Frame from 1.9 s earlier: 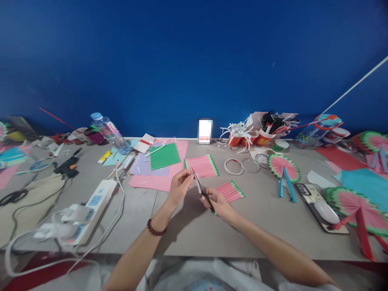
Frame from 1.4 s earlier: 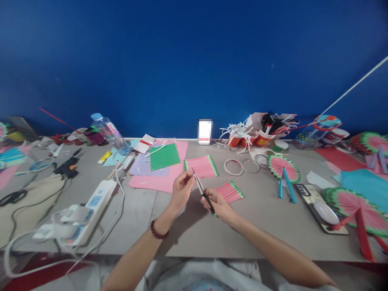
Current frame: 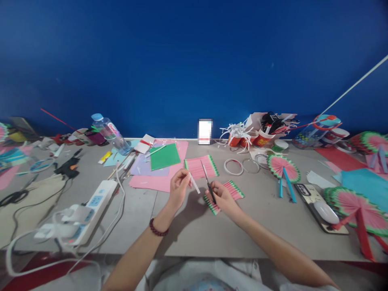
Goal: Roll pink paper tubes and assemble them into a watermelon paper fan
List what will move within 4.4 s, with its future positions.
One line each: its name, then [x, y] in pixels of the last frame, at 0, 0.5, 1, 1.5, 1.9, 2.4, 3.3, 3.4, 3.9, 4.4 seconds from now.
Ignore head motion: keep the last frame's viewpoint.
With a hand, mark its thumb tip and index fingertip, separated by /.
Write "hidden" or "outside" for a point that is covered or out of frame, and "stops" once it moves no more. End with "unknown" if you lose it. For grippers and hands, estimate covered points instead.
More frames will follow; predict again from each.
black-handled scissors: [209, 184] [220, 160] [214, 151] stops
strip of white double-sided tape: [195, 184] [196, 181] [200, 180] [200, 178] [204, 180] [210, 187] [213, 146] [213, 146] [207, 149] [206, 149]
left hand: [191, 175]/[189, 180] [190, 177]/[191, 179] [194, 177]/[195, 178] [194, 177]/[195, 176] [197, 180]/[198, 179] [199, 187]/[205, 185] [211, 175]/[209, 156] [210, 174]/[209, 156] [209, 172]/[207, 159] [211, 174]/[209, 160]
right hand: [205, 190]/[212, 193] [226, 166]/[226, 165] [217, 154]/[220, 155] [219, 156]/[220, 153] [205, 169]/[205, 171] [207, 183]/[211, 186] [215, 169]/[213, 144] [216, 172]/[213, 145] [213, 175]/[210, 148] [214, 174]/[210, 150]

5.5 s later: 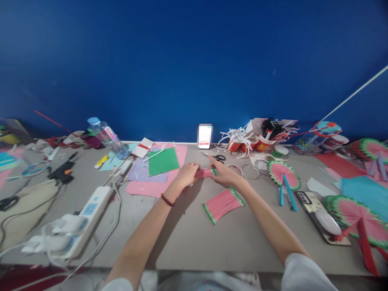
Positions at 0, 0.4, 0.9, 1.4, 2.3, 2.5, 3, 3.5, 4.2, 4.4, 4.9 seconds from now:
pleated pink paper with green edges: [201, 173] [201, 174] [201, 173] [203, 161] [204, 172] [206, 172] [205, 175] [204, 170] [204, 172] [203, 177] [210, 180]
strip of white double-sided tape: [206, 154] [204, 154] [205, 156] [215, 157] [221, 140] [221, 141] [219, 142] [220, 141] [220, 142] [219, 152] [207, 168]
left hand: [200, 176]/[200, 171] [197, 177]/[200, 174] [190, 174]/[193, 174] [192, 163]/[194, 164] [210, 167]/[212, 167] [213, 168]/[215, 168] [214, 168]/[214, 166] [206, 164]/[209, 161] [208, 164]/[210, 161] [204, 160]/[203, 157] [206, 161]/[205, 160]
right hand: [213, 176]/[209, 154] [212, 175]/[208, 155] [213, 173]/[208, 156] [219, 164]/[212, 159] [213, 163]/[222, 139] [215, 162]/[224, 139] [214, 162]/[223, 141] [212, 163]/[223, 140] [213, 163]/[221, 143] [220, 157]/[221, 150] [208, 165]/[208, 169]

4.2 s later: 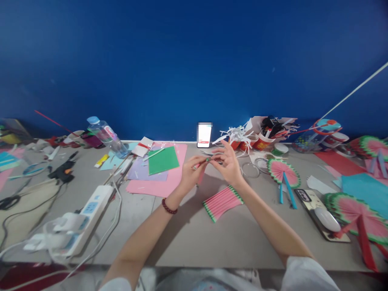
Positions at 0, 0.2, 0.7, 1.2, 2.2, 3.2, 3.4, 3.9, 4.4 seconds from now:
pleated pink paper with green edges: [203, 170] [203, 175] [209, 177] [212, 178] [211, 177] stops
strip of white double-sided tape: [219, 140] [218, 150] [207, 166] [209, 167] [210, 167] [206, 168] stops
left hand: [207, 162]/[209, 160] [204, 158]/[203, 155] [206, 160]/[204, 158] [206, 160]/[205, 159] [207, 160]/[206, 160] [203, 157]/[202, 159] stops
right hand: [212, 161]/[221, 141] [219, 155]/[221, 148] [207, 163]/[207, 167] [208, 162]/[208, 166] [209, 161]/[210, 166] [206, 166]/[208, 160] [207, 166]/[211, 157] [207, 166]/[211, 159] [206, 167]/[205, 163]

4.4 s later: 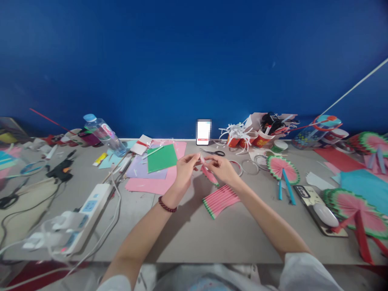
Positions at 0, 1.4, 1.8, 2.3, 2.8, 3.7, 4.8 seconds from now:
pleated pink paper with green edges: [209, 172] [209, 173] [210, 172] [203, 169] [202, 166] [194, 161] [189, 161]
left hand: [200, 154]/[200, 158] [200, 153]/[199, 155] [206, 157]/[204, 156] [199, 152]/[198, 155] [198, 152]/[197, 154] [192, 148]/[189, 151] [186, 145]/[184, 149]
right hand: [205, 164]/[204, 161] [203, 169]/[204, 171] [205, 166]/[206, 167] [202, 176]/[198, 171] [202, 173]/[200, 175] [198, 177]/[195, 175] [209, 151]/[208, 152]

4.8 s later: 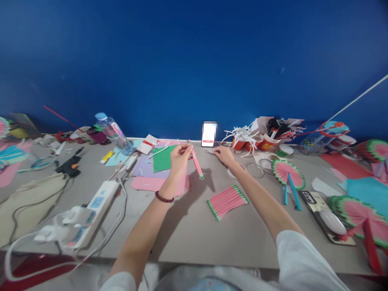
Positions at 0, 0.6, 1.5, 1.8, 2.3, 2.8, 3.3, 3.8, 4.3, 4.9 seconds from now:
pleated pink paper with green edges: [196, 162] [196, 161] [199, 158] [199, 158] [200, 158] [201, 158] [202, 158] [195, 158] [204, 164] [204, 154]
short white tape strip: hidden [210, 150] [198, 156] [199, 156] [199, 157] [200, 156] [201, 156] [204, 160] [212, 140] [217, 135]
left hand: [193, 146]/[191, 149] [193, 146]/[190, 149] [194, 146]/[192, 151] [194, 146]/[192, 151] [195, 146]/[193, 151] [197, 147]/[195, 152] [198, 147]/[196, 153] [188, 142]/[185, 147] [201, 148]/[197, 152] [208, 154]/[207, 158]
right hand: [214, 153]/[213, 153] [212, 149]/[212, 152] [203, 163]/[205, 167] [203, 163]/[205, 167] [204, 162]/[206, 167] [204, 161]/[206, 168] [204, 161]/[206, 168] [208, 165]/[208, 164] [206, 168]/[212, 140] [209, 163]/[216, 139]

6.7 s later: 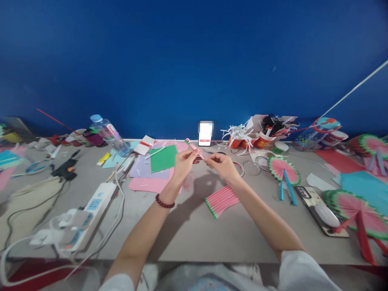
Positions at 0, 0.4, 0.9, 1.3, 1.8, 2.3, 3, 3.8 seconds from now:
left hand: [201, 150]/[201, 154] [201, 150]/[202, 154] [202, 150]/[202, 154] [202, 151]/[203, 154] [206, 156]/[205, 155] [202, 152]/[201, 153] stops
right hand: [205, 159]/[207, 163] [205, 160]/[207, 164] [205, 159]/[207, 165] [205, 158]/[208, 166] [206, 159]/[209, 165] [205, 163]/[205, 162] [207, 164]/[208, 157] [209, 166]/[202, 161]

